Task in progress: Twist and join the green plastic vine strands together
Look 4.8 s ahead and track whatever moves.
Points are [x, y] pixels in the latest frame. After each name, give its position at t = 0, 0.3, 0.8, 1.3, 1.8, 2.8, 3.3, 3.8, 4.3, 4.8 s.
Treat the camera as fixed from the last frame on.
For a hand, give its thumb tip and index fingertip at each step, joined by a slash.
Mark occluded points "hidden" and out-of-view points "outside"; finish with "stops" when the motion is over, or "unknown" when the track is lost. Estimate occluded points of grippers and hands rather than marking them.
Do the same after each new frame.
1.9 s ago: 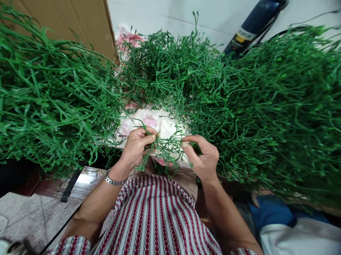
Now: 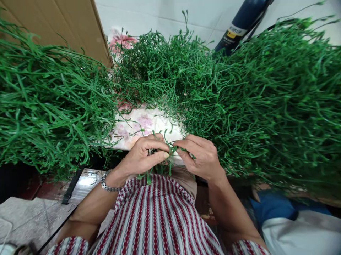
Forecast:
branched green plastic vine sprig: [164, 156] [162, 153] [162, 154] [160, 155] [158, 155] [160, 161] [158, 162] [157, 169] [154, 165] [155, 156]
left hand: [169, 152]/[172, 157] [168, 148]/[168, 154] [165, 151]/[166, 152] [167, 148]/[163, 151] [162, 145]/[162, 146] [167, 152]/[166, 155] [161, 152]/[164, 157] [159, 158]/[158, 167] [155, 168]/[151, 176] [164, 141]/[167, 145]
right hand: [180, 146]/[174, 145] [185, 144]/[182, 136] [171, 150]/[171, 144] [174, 150]/[173, 150] [172, 150]/[175, 155] [169, 155]/[169, 154] [169, 153]/[173, 153] [171, 159]/[175, 163] [171, 172]/[175, 177] [184, 147]/[182, 149]

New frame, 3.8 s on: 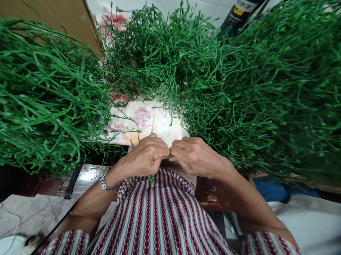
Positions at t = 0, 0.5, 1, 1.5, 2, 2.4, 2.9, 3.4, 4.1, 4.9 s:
branched green plastic vine sprig: [158, 164] [154, 160] [155, 152] [156, 150] [158, 151] [159, 147] [158, 146] [158, 148] [156, 153] [149, 153]
handful of green plastic vine strands: hidden hidden [197, 139] [183, 138] [175, 141] [179, 142] [176, 144] [177, 139] [167, 145] [173, 142]
left hand: [159, 153]/[159, 163] [155, 164]/[152, 173] [164, 136]/[168, 139] [162, 133]/[166, 136] [164, 134]/[170, 132] [158, 138]/[162, 136] [159, 141]/[158, 143] [157, 141]/[157, 139] [155, 146]/[154, 155] [156, 141]/[154, 145]
right hand: [173, 154]/[177, 157] [172, 167]/[177, 172] [187, 141]/[184, 143] [171, 141]/[175, 144] [163, 141]/[165, 143] [168, 141]/[167, 140] [165, 144]/[165, 144] [167, 140]/[166, 139] [165, 146]/[166, 149] [164, 146]/[162, 141]

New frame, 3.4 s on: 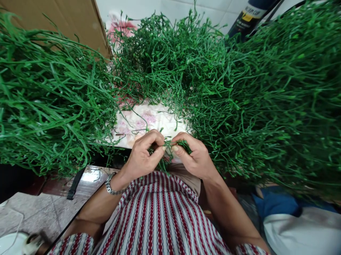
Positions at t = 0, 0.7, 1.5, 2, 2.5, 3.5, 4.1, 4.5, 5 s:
branched green plastic vine sprig: [164, 154] [160, 159] [155, 159] [154, 161] [154, 166] [154, 159] [153, 162] [150, 165] [149, 157]
handful of green plastic vine strands: [183, 146] [172, 151] [179, 149] [176, 149] [174, 155] [178, 146] [173, 151] [171, 150] [195, 140]
left hand: [162, 147]/[163, 145] [160, 152]/[159, 161] [162, 147]/[159, 151] [163, 147]/[160, 150] [163, 155]/[155, 158] [161, 142]/[155, 149] [162, 141]/[157, 146] [157, 139]/[154, 140] [155, 128]/[147, 132]
right hand: [173, 146]/[171, 145] [171, 152]/[171, 155] [169, 153]/[167, 147] [163, 150]/[164, 148] [164, 158]/[167, 159] [170, 145]/[167, 145] [160, 150]/[161, 152] [159, 148]/[158, 149] [195, 131]/[191, 137]

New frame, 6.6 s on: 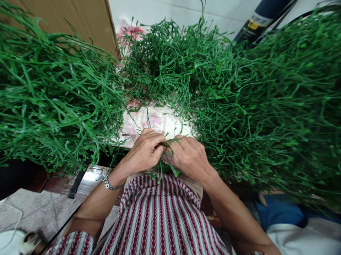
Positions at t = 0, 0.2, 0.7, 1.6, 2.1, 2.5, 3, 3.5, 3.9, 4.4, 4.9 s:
branched green plastic vine sprig: [162, 160] [163, 162] [161, 168] [164, 172] [162, 185] [161, 190] [156, 163] [167, 159] [167, 157] [168, 162] [169, 163]
handful of green plastic vine strands: [173, 153] [173, 154] [177, 166] [182, 173] [184, 182] [186, 190] [209, 151] [192, 153] [184, 157] [179, 156] [180, 162]
left hand: [161, 145]/[162, 150] [161, 146]/[161, 152] [166, 157]/[156, 162] [164, 160]/[160, 169] [159, 170]/[159, 178] [165, 173]/[160, 178] [161, 144]/[161, 153] [169, 142]/[172, 144] [168, 145]/[170, 144] [169, 150]/[173, 151] [172, 158]/[161, 162]
right hand: [170, 148]/[171, 149] [172, 148]/[170, 148] [176, 159]/[173, 164] [178, 161]/[179, 166] [174, 172]/[181, 178] [180, 179]/[183, 189] [196, 154]/[193, 154] [175, 152]/[175, 145] [170, 154]/[170, 152] [173, 153]/[171, 155] [182, 160]/[177, 163]

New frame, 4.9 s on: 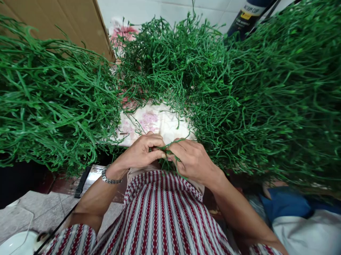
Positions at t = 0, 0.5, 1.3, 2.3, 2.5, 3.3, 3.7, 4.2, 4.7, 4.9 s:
branched green plastic vine sprig: [165, 157] [159, 173] [159, 153] [161, 152] [161, 152] [165, 166] [166, 170] [160, 156] [161, 159] [160, 162]
handful of green plastic vine strands: [176, 156] [178, 162] [173, 149] [173, 150] [173, 150] [179, 155] [183, 155] [200, 160] [180, 155] [182, 157]
left hand: [167, 152]/[157, 156] [167, 168]/[155, 170] [163, 146]/[152, 155] [162, 142]/[157, 146] [164, 142]/[154, 148] [170, 153]/[157, 161] [168, 157]/[160, 163] [162, 151]/[155, 157] [163, 144]/[158, 152] [162, 140]/[160, 147]
right hand: [177, 153]/[173, 157] [165, 168]/[176, 172] [162, 151]/[162, 146] [167, 146]/[164, 147] [168, 147]/[166, 147] [166, 156]/[171, 160] [168, 158]/[170, 162] [185, 161]/[191, 167] [170, 153]/[163, 150] [167, 153]/[163, 148]

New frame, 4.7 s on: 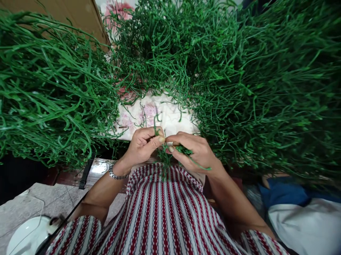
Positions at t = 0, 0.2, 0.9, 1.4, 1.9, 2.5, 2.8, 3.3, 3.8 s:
branched green plastic vine sprig: [164, 154] [163, 157] [164, 149] [160, 151] [155, 154] [153, 165] [148, 157] [162, 157] [163, 154]
handful of green plastic vine strands: [184, 150] [186, 152] [183, 149] [179, 152] [175, 151] [182, 154] [221, 155] hidden hidden
left hand: [166, 139]/[161, 146] [164, 134]/[162, 141] [166, 140]/[163, 144] [169, 151]/[162, 151] [167, 146]/[162, 155] [168, 156]/[164, 163] [150, 137]/[151, 138] [159, 137]/[155, 140] [164, 138]/[160, 139]
right hand: [173, 148]/[166, 145] [170, 148]/[166, 143] [171, 145]/[169, 143] [171, 147]/[167, 146] [164, 155]/[163, 139] [169, 161]/[171, 162] [204, 160]/[201, 159] [253, 131]/[272, 102] [266, 144]/[275, 107]

